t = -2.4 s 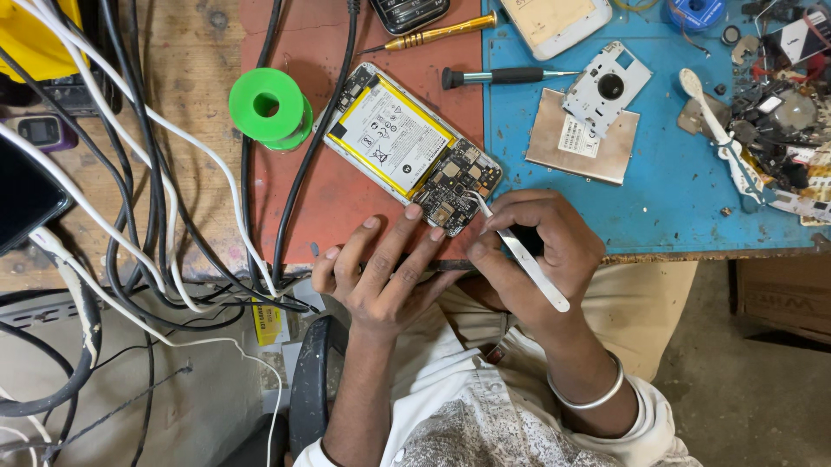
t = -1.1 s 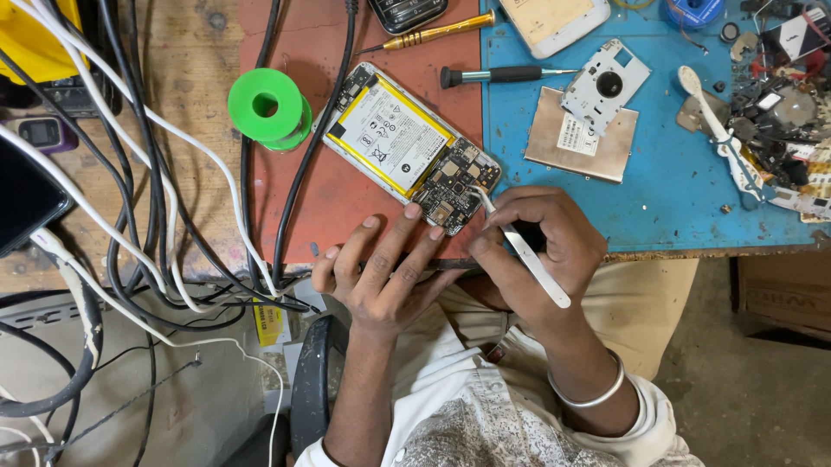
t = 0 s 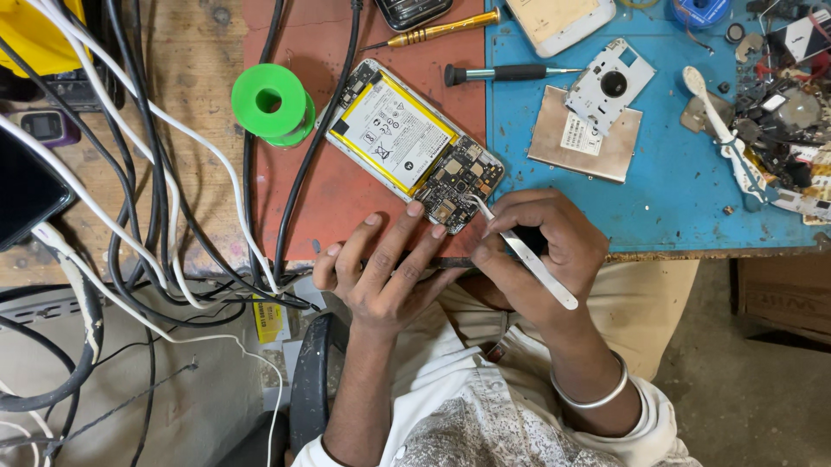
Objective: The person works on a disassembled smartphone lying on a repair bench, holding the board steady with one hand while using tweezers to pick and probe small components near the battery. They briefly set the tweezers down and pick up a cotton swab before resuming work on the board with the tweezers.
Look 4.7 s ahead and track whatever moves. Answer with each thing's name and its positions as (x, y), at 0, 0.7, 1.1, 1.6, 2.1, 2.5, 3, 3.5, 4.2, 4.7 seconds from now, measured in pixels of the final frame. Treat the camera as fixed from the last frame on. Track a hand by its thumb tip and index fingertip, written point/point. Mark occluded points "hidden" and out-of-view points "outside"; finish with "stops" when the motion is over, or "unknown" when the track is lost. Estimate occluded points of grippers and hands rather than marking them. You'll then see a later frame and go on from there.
silver curved-tip tweezers: (528, 257) (532, 257) (531, 256) (530, 247) (528, 245) (549, 243) (546, 245) (545, 243) (540, 245) (537, 245)
right hand: (477, 241)/(497, 225) (480, 240)/(502, 227) (484, 236)/(509, 222) (500, 232)/(508, 202) (493, 230)/(502, 205) (500, 216)/(514, 191) (504, 221)/(515, 193) (499, 233)/(506, 208) stops

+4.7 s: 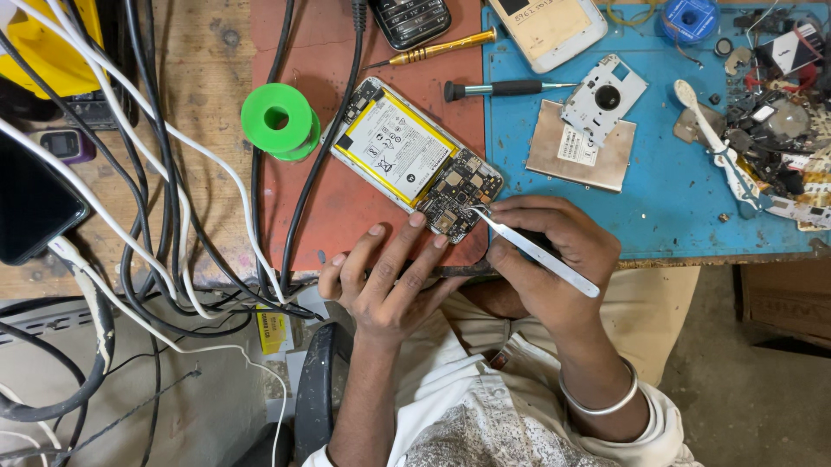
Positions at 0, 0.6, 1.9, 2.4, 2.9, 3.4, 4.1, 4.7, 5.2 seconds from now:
right hand: (498, 237)/(505, 217) (489, 244)/(498, 223) (488, 244)/(499, 220) (489, 243)/(499, 220) (483, 251)/(493, 225) stops

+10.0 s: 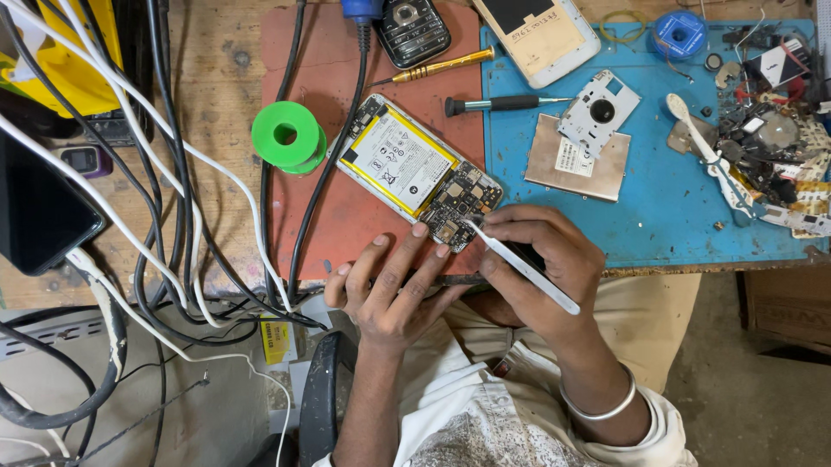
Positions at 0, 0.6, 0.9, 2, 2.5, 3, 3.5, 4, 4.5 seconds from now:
right hand: (489, 251)/(499, 230) (482, 255)/(491, 232) (481, 253)/(494, 230) (485, 250)/(497, 228) (479, 256)/(492, 234) (476, 265)/(488, 244) (481, 257)/(490, 233) (481, 254)/(493, 233) (472, 263)/(484, 242)

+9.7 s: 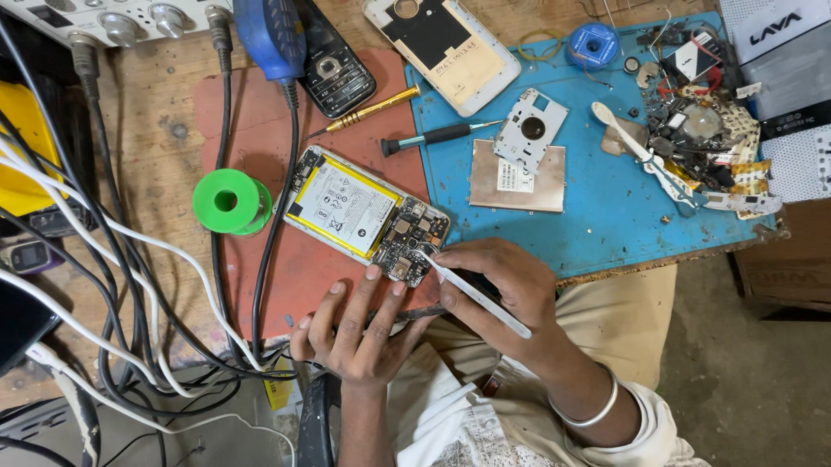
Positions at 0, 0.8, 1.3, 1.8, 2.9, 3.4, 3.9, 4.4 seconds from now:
silver curved-tip tweezers: (478, 297) (487, 298) (490, 310) (490, 306) (484, 300) (480, 303) (483, 297) (485, 296)
left hand: (429, 312)/(397, 284) (429, 311)/(398, 285) (432, 306)/(399, 284) (447, 312)/(408, 289) (444, 312)/(405, 284) (440, 312)/(403, 285) (439, 305)/(400, 276) (439, 299)/(401, 274)
right hand: (437, 285)/(442, 258) (436, 294)/(449, 261) (449, 293)/(455, 270) (438, 299)/(453, 270) (439, 286)/(451, 268) (437, 290)/(446, 271) (438, 280)/(453, 263) (439, 281)/(453, 263)

